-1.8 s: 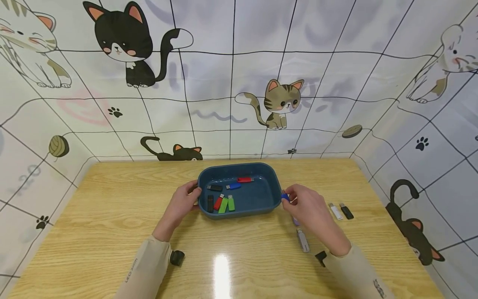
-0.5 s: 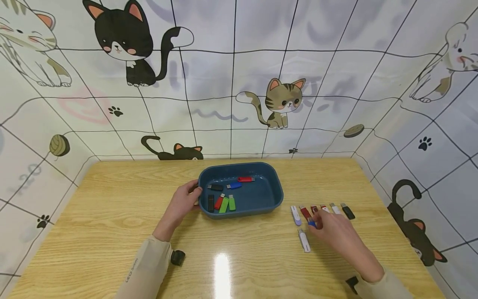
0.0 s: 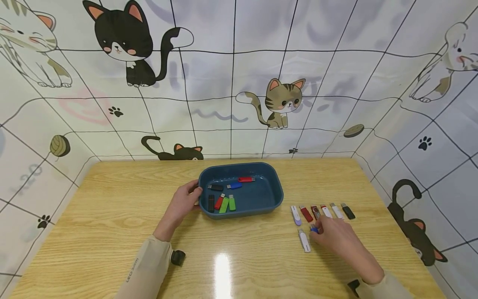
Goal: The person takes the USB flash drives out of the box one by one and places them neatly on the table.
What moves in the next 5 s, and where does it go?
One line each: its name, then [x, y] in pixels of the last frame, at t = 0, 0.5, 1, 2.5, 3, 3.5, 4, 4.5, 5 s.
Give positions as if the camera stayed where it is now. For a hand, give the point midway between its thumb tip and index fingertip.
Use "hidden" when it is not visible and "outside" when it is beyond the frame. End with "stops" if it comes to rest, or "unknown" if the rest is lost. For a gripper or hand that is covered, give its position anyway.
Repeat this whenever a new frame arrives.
right hand: [317, 233] [317, 234] [316, 234] [249, 197] [237, 194] [235, 198] [237, 203] stops

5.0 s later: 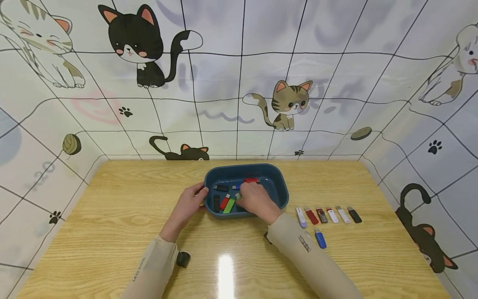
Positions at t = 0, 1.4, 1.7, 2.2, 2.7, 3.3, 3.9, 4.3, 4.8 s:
green USB flash drive: [238, 197] [261, 194] [270, 195] [289, 198] [305, 204] [323, 212] [332, 221] [332, 229] [331, 233]
right hand: [245, 203] [262, 198] [273, 198] [290, 201] [309, 206] [325, 215] [335, 225] [334, 232] [333, 235]

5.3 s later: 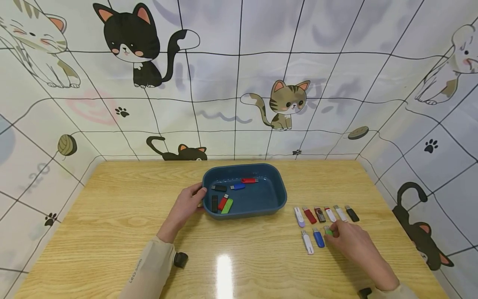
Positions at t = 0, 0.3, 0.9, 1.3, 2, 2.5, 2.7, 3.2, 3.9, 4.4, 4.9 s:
right hand: [332, 237] [332, 236] [329, 226] [306, 211] [254, 196] [242, 188] [238, 188] [234, 190] [237, 191] [238, 191] [242, 191]

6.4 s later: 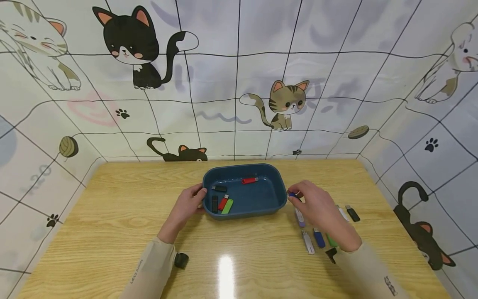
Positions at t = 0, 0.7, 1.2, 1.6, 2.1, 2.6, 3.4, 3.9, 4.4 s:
blue USB flash drive: [292, 194] [327, 203] [333, 213] [338, 218] [343, 225] [342, 234] stops
right hand: [293, 197] [327, 206] [334, 215] [339, 221] [344, 228] [341, 233] [341, 231] [339, 220] [300, 207]

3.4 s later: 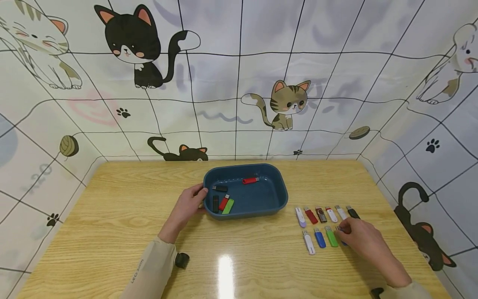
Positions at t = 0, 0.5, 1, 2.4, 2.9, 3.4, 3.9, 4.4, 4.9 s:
green USB flash drive: [229, 206] [229, 206] [229, 206] [229, 206] [226, 209] [230, 207] [234, 204] [235, 203] [240, 200]
right hand: [342, 232] [340, 221] [301, 207] [232, 203] [228, 209] [234, 207] [237, 206] [236, 207] [243, 203]

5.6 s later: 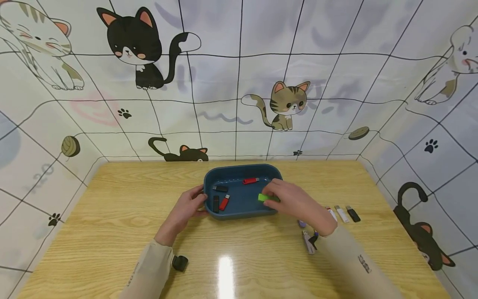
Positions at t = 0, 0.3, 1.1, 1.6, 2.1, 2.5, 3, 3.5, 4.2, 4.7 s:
green USB flash drive: [264, 198] [277, 200] [315, 208] [330, 208] [339, 213] [345, 216] [351, 225] [352, 230] [353, 232] [355, 235]
right hand: [268, 203] [281, 206] [318, 212] [334, 213] [343, 217] [352, 221] [356, 229] [355, 232] [355, 234] [357, 216]

